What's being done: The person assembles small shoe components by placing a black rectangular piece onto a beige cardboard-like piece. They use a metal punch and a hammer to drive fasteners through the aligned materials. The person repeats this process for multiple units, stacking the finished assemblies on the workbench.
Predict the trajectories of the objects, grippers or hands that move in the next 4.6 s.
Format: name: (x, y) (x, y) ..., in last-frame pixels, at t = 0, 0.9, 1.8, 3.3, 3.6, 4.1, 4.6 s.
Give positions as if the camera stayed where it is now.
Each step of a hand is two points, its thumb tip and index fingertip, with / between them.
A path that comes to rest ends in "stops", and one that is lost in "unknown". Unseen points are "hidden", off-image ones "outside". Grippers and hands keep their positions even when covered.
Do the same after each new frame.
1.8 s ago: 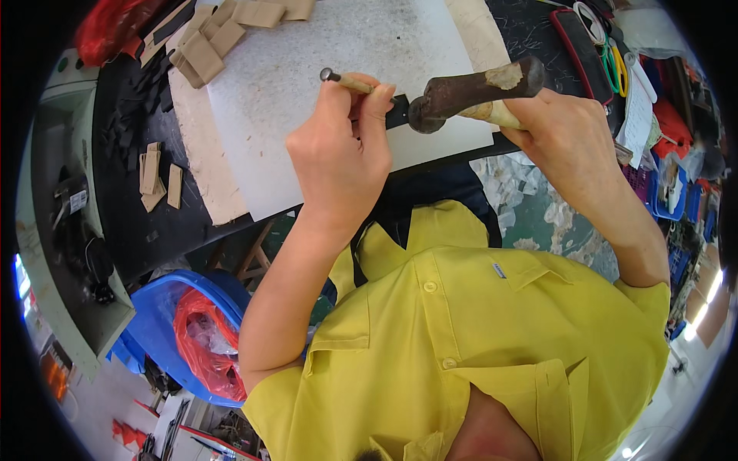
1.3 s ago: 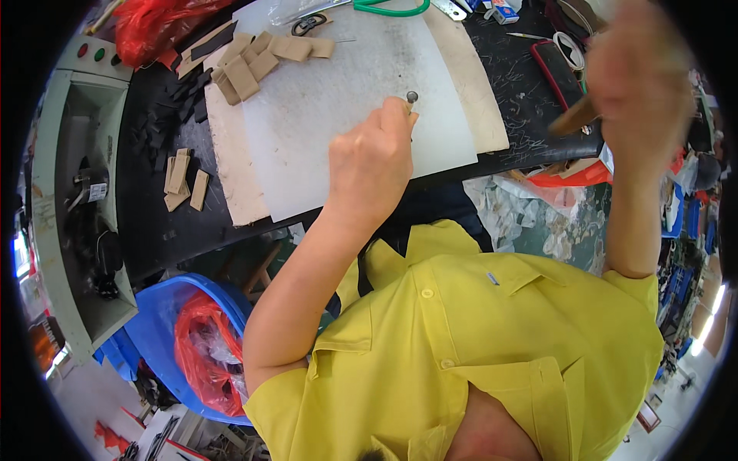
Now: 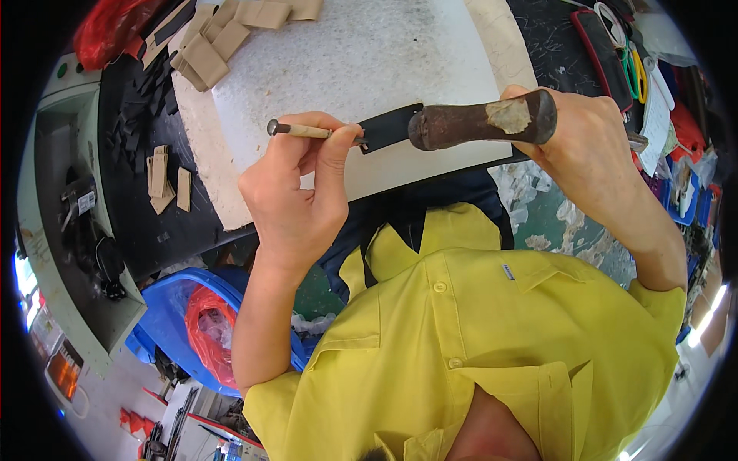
wooden-handled hammer: (507, 122) (514, 47) (467, 114) (569, 25) (546, 48) stops
tape-wrapped metal punch: (309, 131) (379, 113) (305, 123) (393, 116) (304, 117) (387, 149) hidden
black rectangular piece with holes: (389, 127) (389, 127) (389, 127) (389, 127) (385, 134) (406, 41) hidden
folded beige strip: (306, 8) (306, 8) (306, 8) (306, 8) (306, 8) (306, 8) (284, 5)
left hand: (345, 132)/(334, 137) (383, 132)/(365, 138) (342, 124)/(329, 125) (386, 128)/(369, 129) (324, 124)/(325, 114) (373, 150)/(362, 137) (215, 95)/(184, 107)
right hand: (520, 126)/(521, 116) (511, 64)/(528, 47) (489, 109)/(491, 102) (559, 33)/(571, 27) (418, 121)/(419, 99) (425, 36)/(427, 19) (295, 6)/outside

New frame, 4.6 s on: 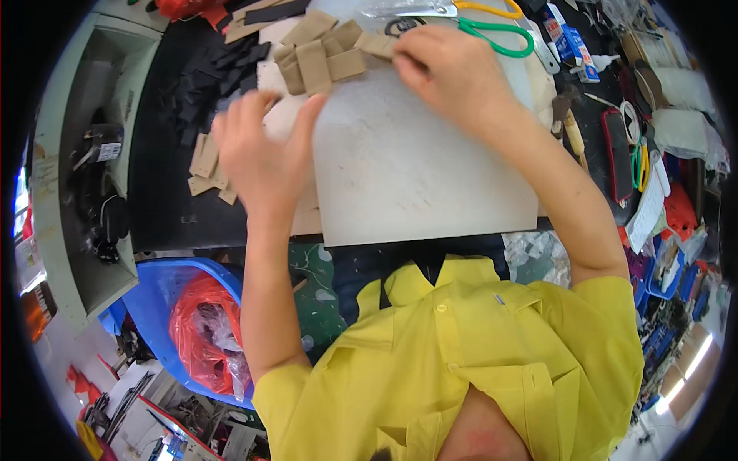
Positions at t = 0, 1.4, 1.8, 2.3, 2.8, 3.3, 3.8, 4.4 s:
black rectangular piece with holes: hidden (485, 116) (485, 116) (485, 116) (464, 188) (447, 191) stops
folded beige strip: (400, 51) (447, 191) (448, 189) (447, 191) (426, 186) hidden hidden hidden
left hand: (308, 103)/(273, 101) (425, 213)/(416, 167) (420, 210)/(427, 198) stops
right hand: (409, 56)/(406, 43) (472, 182)/(468, 177) (479, 188)/(485, 176) (477, 191)/(482, 179) (480, 172)/(476, 169) (462, 186)/(466, 183) (461, 182)/(467, 171) (480, 202)/(481, 151)

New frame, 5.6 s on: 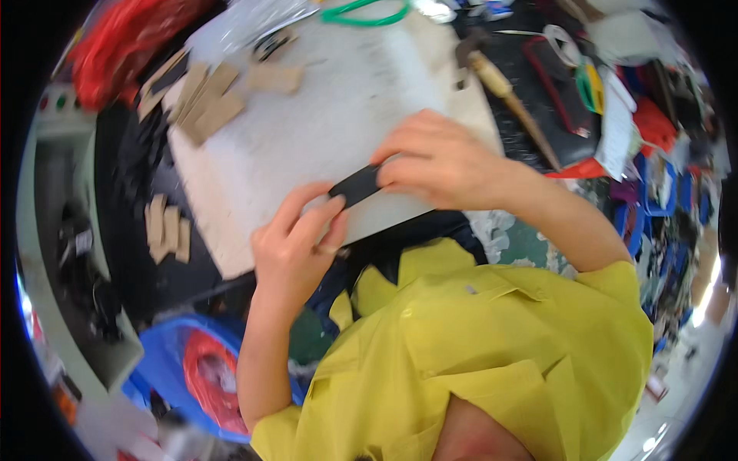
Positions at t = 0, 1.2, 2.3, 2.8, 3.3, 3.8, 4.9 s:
tape-wrapped metal punch: (330, 249) hidden (289, 174) (309, 166) (286, 163) (280, 171) (328, 173)
black rectangular piece with holes: (357, 186) (334, 190) (357, 191) (358, 194) (343, 190) (346, 190) (368, 187)
left hand: (334, 217)/(334, 204) (328, 208)/(318, 204) (317, 171)/(297, 137) (331, 164)/(334, 167) (315, 157)/(313, 162) (307, 150)/(308, 149) (361, 172)/(349, 177)
right hand: (393, 192)/(392, 184) (356, 196)/(360, 182) (399, 188)/(392, 184) (393, 196)/(394, 188) (367, 194)/(373, 181) (368, 189)/(376, 181) (441, 130)/(439, 106)

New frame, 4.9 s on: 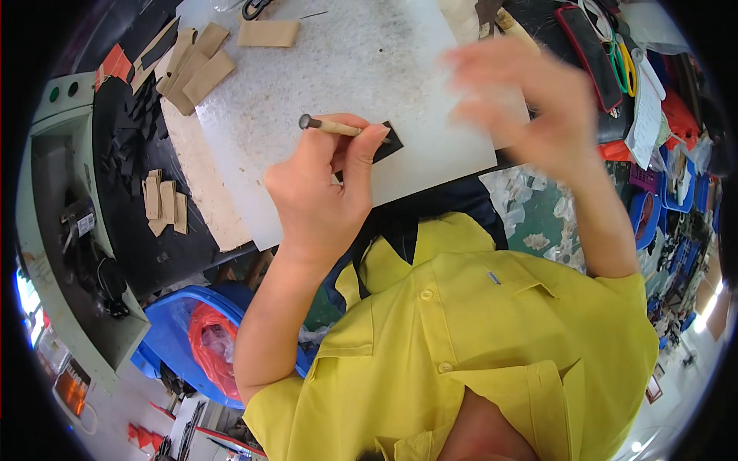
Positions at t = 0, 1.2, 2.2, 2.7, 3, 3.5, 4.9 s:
wooden-handled hammer: (517, 32) (506, 122) (489, 120) (548, 36) (474, 128) (474, 134) (443, 135)
tape-wrapped metal punch: (336, 127) (389, 115) (369, 112) (397, 100) (377, 108) (318, 202) (295, 148)
black rectangular piece with holes: (382, 145) (382, 145) (382, 145) (374, 147) (370, 148) (362, 149) (352, 157)
left hand: (375, 128)/(360, 132) (406, 127)/(382, 136) (393, 113)/(371, 129) (399, 113)/(379, 124) (382, 116)/(373, 119) (322, 179)/(327, 164) (323, 153)/(315, 154)
right hand: (474, 88)/(474, 60) (498, 138)/(535, 122) (498, 133)/(524, 116) (539, 74)/(558, 51) (491, 134)/(505, 118) (498, 134)/(505, 123) (475, 135)/(472, 126)

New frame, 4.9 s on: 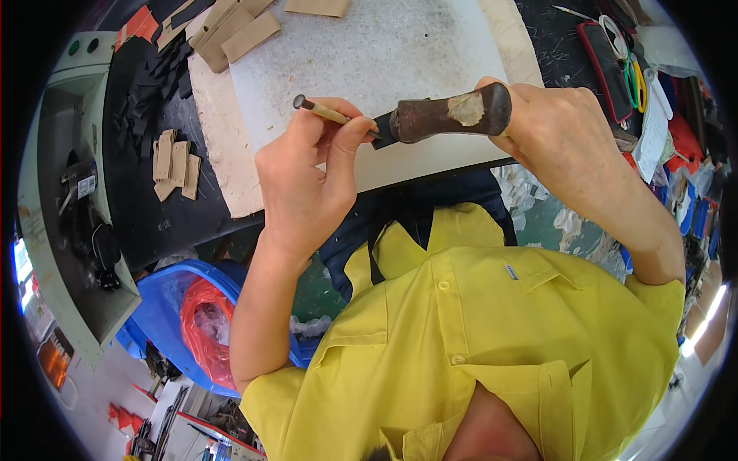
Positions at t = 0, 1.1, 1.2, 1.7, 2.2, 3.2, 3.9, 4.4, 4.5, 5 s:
wooden-handled hammer: (475, 118) (466, 104) (465, 110) (472, 115) (546, 24) (565, 36) stops
tape-wrapped metal punch: (330, 114) (387, 117) (379, 132) (315, 103) (363, 112) hidden (265, 154) hidden hidden hidden
black rectangular piece with holes: (386, 129) (386, 129) (386, 129) (386, 129) (386, 129) (397, 128) (450, 37) stops
folded beige strip: (317, 6) (317, 6) (317, 6) (317, 6) (317, 6) (317, 6) (317, 6) outside (346, 6) (411, 25)
bunch of folded beige strips: (233, 30) (233, 30) (233, 30) (233, 30) (233, 30) (233, 30) (233, 30) (232, 25) (241, 23) (300, 2)
left hand: (358, 122)/(349, 123) (384, 132)/(372, 139) (378, 135)/(370, 142) (344, 109)/(342, 107) (372, 119)/(360, 126) (352, 133)/(350, 110) (269, 136)/(258, 127) (232, 45)/(185, 34) (257, 40)/(207, 26) (325, 32)/outside
right hand: (503, 121)/(503, 111) (490, 118)/(503, 99) (486, 121)/(497, 106) (495, 124)/(503, 113) (533, 54)/(540, 33) (414, 131)/(410, 113) (469, 29)/(473, 18) (350, 12)/outside (373, 9)/outside (449, 26)/(443, 13)

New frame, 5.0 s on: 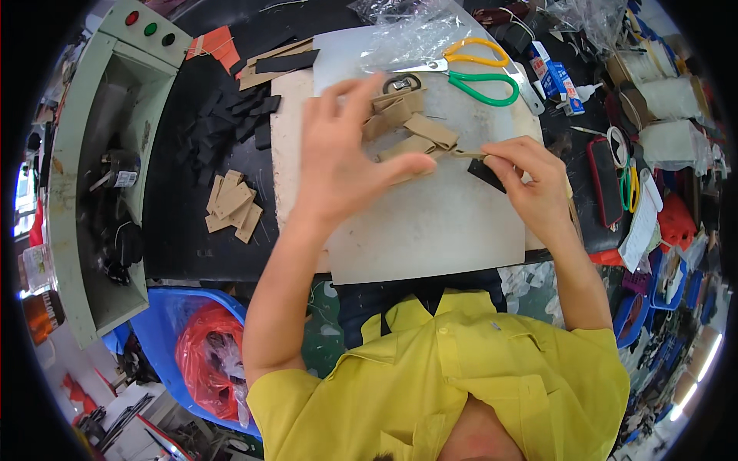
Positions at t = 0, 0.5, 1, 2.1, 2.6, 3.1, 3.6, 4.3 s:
tape-wrapped metal punch: hidden (366, 179) (395, 275) (400, 285) stops
black rectangular piece with holes: (487, 174) (487, 174) (487, 174) (487, 174) (487, 174) (491, 169) (503, 163) (443, 236)
folded beige strip: (467, 153) (427, 260) (441, 237) hidden hidden hidden hidden hidden
folded beige strip: hidden hidden (504, 217) (442, 239) (440, 236) (441, 236) (441, 235) hidden
folded beige strip: hidden (410, 149) (406, 177) stops
left hand: (406, 146)/(377, 80) (381, 168)/(385, 150) (418, 247)/(415, 219) (412, 254)/(420, 244) (412, 254)/(423, 245) (416, 253)/(420, 246) stops
right hand: (494, 161)/(492, 149) (456, 275)/(442, 274) (520, 220)/(515, 212) (468, 248)/(473, 235) (476, 244)/(473, 239) (506, 180)/(511, 164) (513, 175)/(515, 159) (458, 228)/(460, 228)

